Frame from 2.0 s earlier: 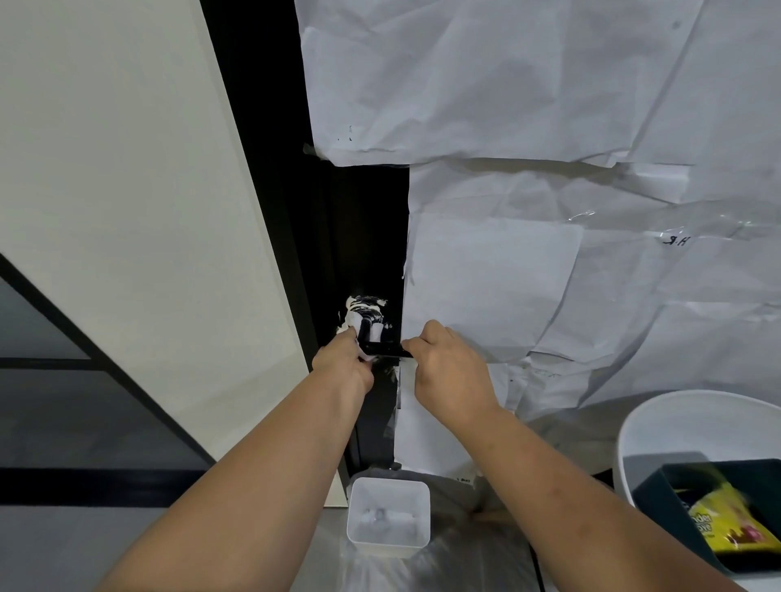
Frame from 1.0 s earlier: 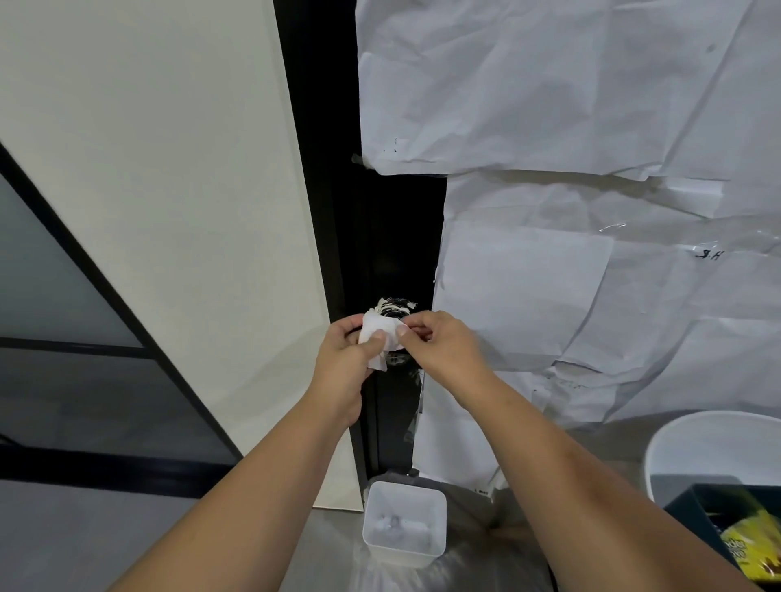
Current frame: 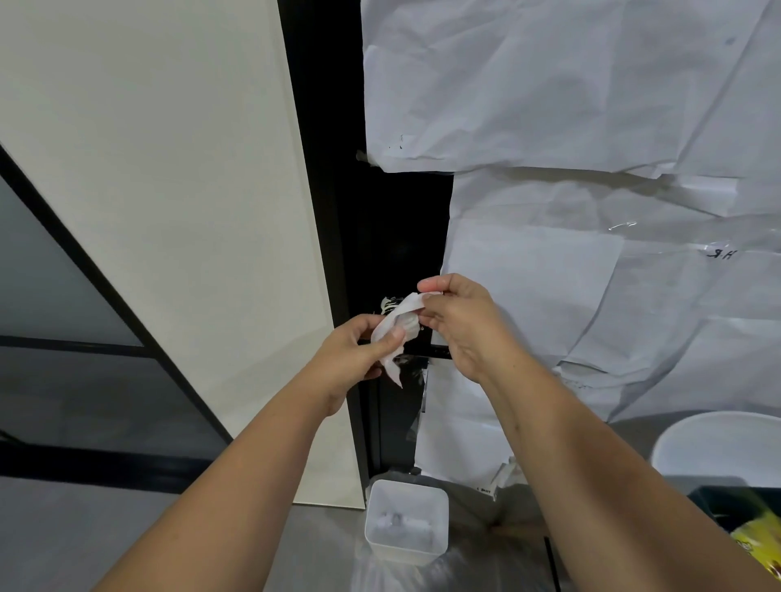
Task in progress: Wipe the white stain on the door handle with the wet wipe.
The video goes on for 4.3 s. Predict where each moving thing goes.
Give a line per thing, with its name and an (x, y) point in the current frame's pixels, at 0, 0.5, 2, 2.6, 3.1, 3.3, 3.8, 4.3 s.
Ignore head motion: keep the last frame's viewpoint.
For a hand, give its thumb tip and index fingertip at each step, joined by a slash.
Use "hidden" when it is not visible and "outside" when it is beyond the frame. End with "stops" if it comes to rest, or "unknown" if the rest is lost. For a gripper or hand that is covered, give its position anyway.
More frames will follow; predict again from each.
white wet wipe: (400, 325) (405, 330) (398, 326) (405, 325) (400, 320) (390, 342) (400, 347) (374, 345)
left hand: (403, 329)/(399, 325) (398, 334)/(401, 330) (374, 329)/(385, 313) (369, 352)/(381, 315) (385, 327)/(397, 330) (374, 317)/(390, 324) (387, 332)/(377, 301) (360, 316)/(362, 329)
right hand: (425, 304)/(419, 288) (431, 306)/(421, 286) (420, 328)/(420, 340) (426, 292)/(422, 297) (418, 285)/(420, 273) (409, 315)/(419, 281) (424, 321)/(417, 325) (446, 329)/(437, 326)

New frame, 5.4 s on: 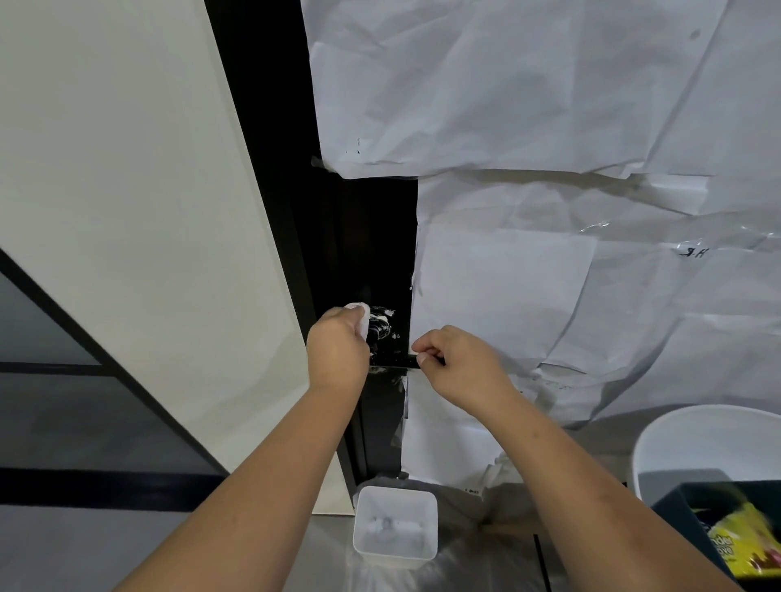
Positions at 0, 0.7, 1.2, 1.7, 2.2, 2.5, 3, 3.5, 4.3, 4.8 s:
white wet wipe: (360, 317) (392, 320) (363, 314) (389, 317) (392, 318) (397, 324) (375, 313) (363, 319) (360, 320) (370, 336)
left hand: (348, 326)/(359, 313) (348, 351)/(378, 331) (354, 348)/(359, 338) (356, 346)/(383, 324) (362, 350)/(381, 324) (360, 352)/(385, 325) (358, 335)/(369, 313) (350, 331)/(362, 329) (361, 313)/(359, 336) (361, 328)/(378, 337)
right hand: (423, 353)/(413, 347) (432, 365)/(419, 367) (423, 353)/(422, 368) (420, 352)/(409, 349) stops

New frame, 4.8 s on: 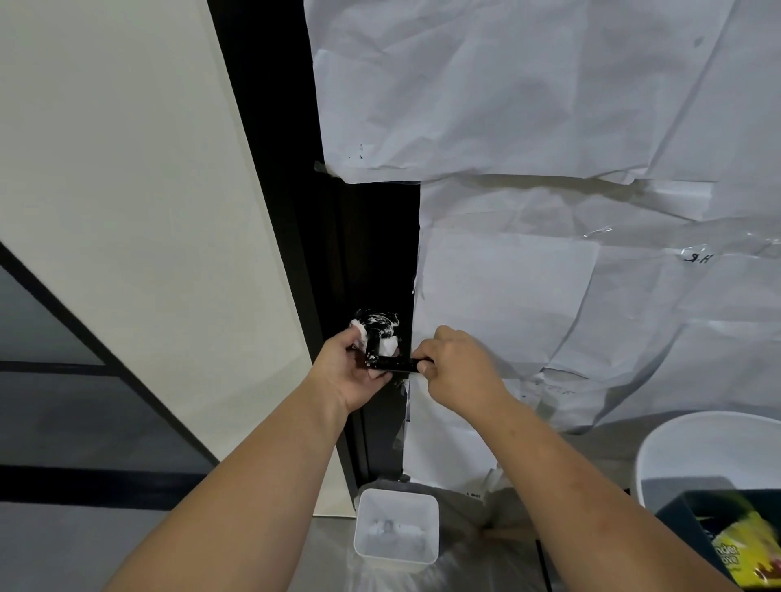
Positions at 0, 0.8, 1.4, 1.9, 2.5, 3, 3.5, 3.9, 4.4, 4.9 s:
white wet wipe: (372, 339) (351, 342) (351, 342) (379, 331) (369, 313) (374, 315) (372, 315) (380, 316) (387, 329) (388, 338)
left hand: (364, 331)/(380, 340) (327, 318)/(351, 325) (346, 331)/(359, 338) (344, 316)/(329, 317) (312, 297)/(269, 245) stops
right hand: (422, 357)/(411, 353) (409, 350)/(399, 340) (379, 345)/(371, 317) (413, 330)/(408, 332) (375, 335)/(371, 316) (382, 352)/(373, 328) (357, 350)/(366, 321) (358, 348)/(374, 322) (386, 343)/(382, 336) (409, 351)/(399, 340)

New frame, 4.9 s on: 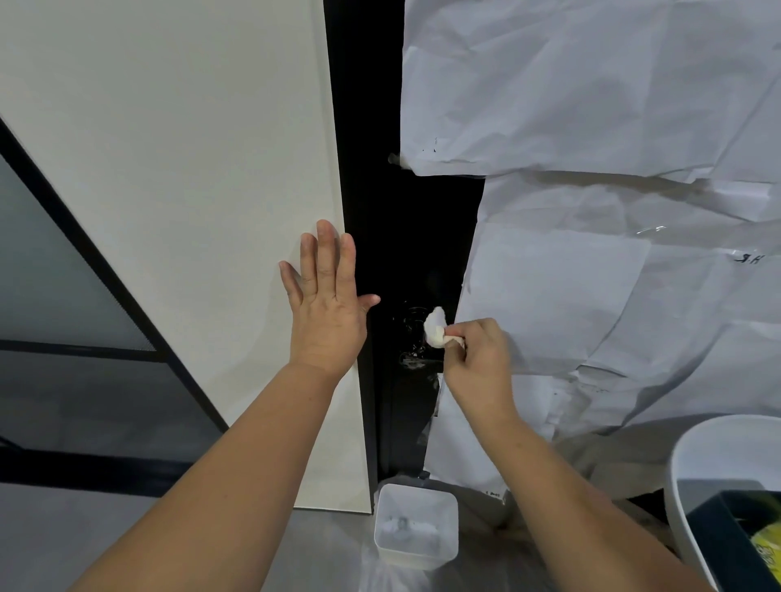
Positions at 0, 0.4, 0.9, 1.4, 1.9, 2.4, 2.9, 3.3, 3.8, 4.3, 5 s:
white wet wipe: (437, 328) (435, 370) (439, 332) (435, 326) (401, 341) (419, 362) (398, 340) (443, 312) (435, 319) (432, 324) (414, 301)
right hand: (457, 342)/(447, 331) (432, 379)/(438, 371) (417, 351)/(431, 332) (424, 360)/(424, 332) (395, 357)/(397, 337) (423, 375)/(420, 359) (408, 366)/(398, 352) (461, 320)/(446, 306) (468, 323)/(450, 316) (448, 329)/(445, 333) (406, 338)/(399, 334)

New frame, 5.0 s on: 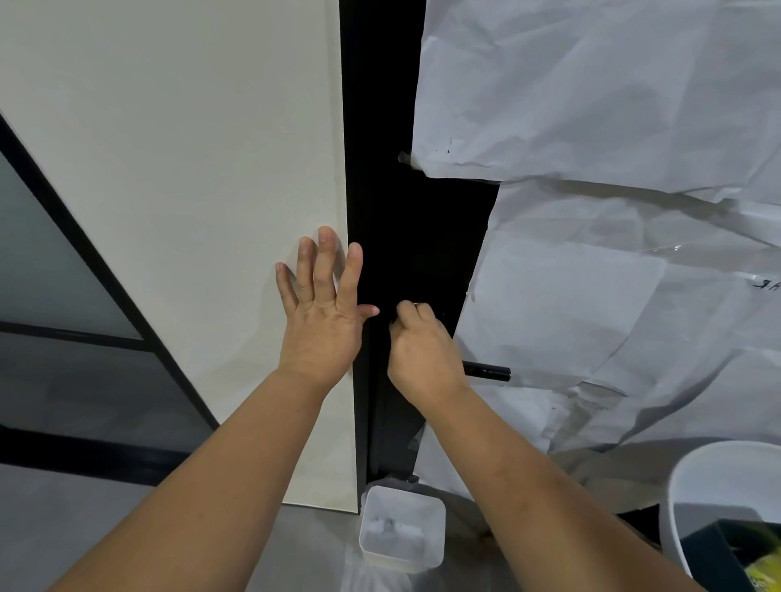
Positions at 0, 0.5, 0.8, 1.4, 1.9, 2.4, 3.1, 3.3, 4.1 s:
white wet wipe: (415, 306) (414, 314) (403, 331) (421, 336) (434, 344) (440, 332) (420, 362) (439, 340) (405, 354)
right hand: (404, 345)/(398, 340) (405, 354)/(399, 349) (409, 344)/(410, 349) (443, 350)/(426, 333) (424, 381)/(431, 346) (430, 353)/(440, 330) (414, 376)/(420, 357) (416, 362)/(441, 334) (401, 382)/(417, 340)

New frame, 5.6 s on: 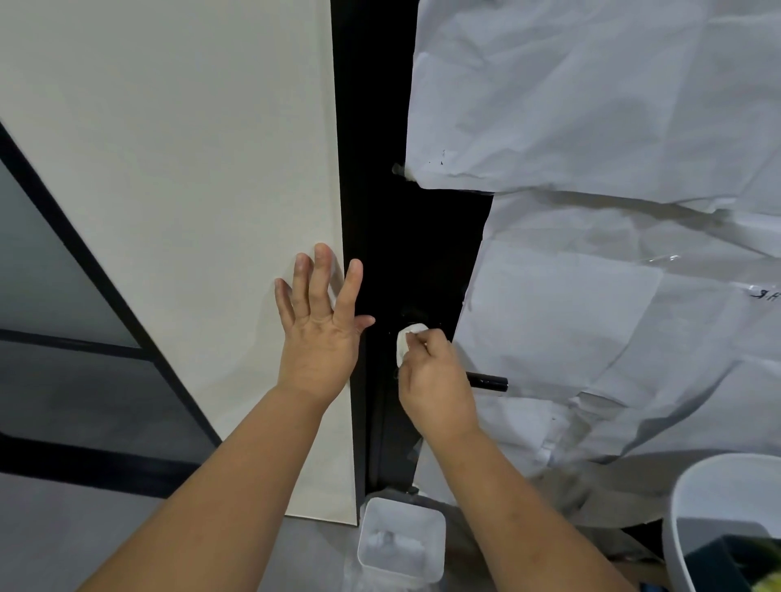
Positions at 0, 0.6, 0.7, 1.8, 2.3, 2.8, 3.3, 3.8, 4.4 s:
white wet wipe: (409, 341) (407, 349) (407, 347) (401, 352) (416, 338) (406, 337) (411, 328) (407, 328) (415, 319)
left hand: (363, 311)/(345, 257) (362, 308)/(343, 257) (362, 309)/(343, 258) (363, 312)/(350, 257) (381, 317)/(380, 302) (397, 323)/(403, 325) (411, 328)/(414, 315) (401, 327)/(408, 305) (407, 343)/(410, 322)
right hand: (409, 359)/(411, 338) (424, 345)/(427, 362) (426, 344)/(426, 364) (419, 368)/(412, 352) (428, 342)/(413, 337) (434, 333)/(430, 301) (424, 365)/(418, 297) (473, 346)/(458, 302) (464, 365)/(446, 337)

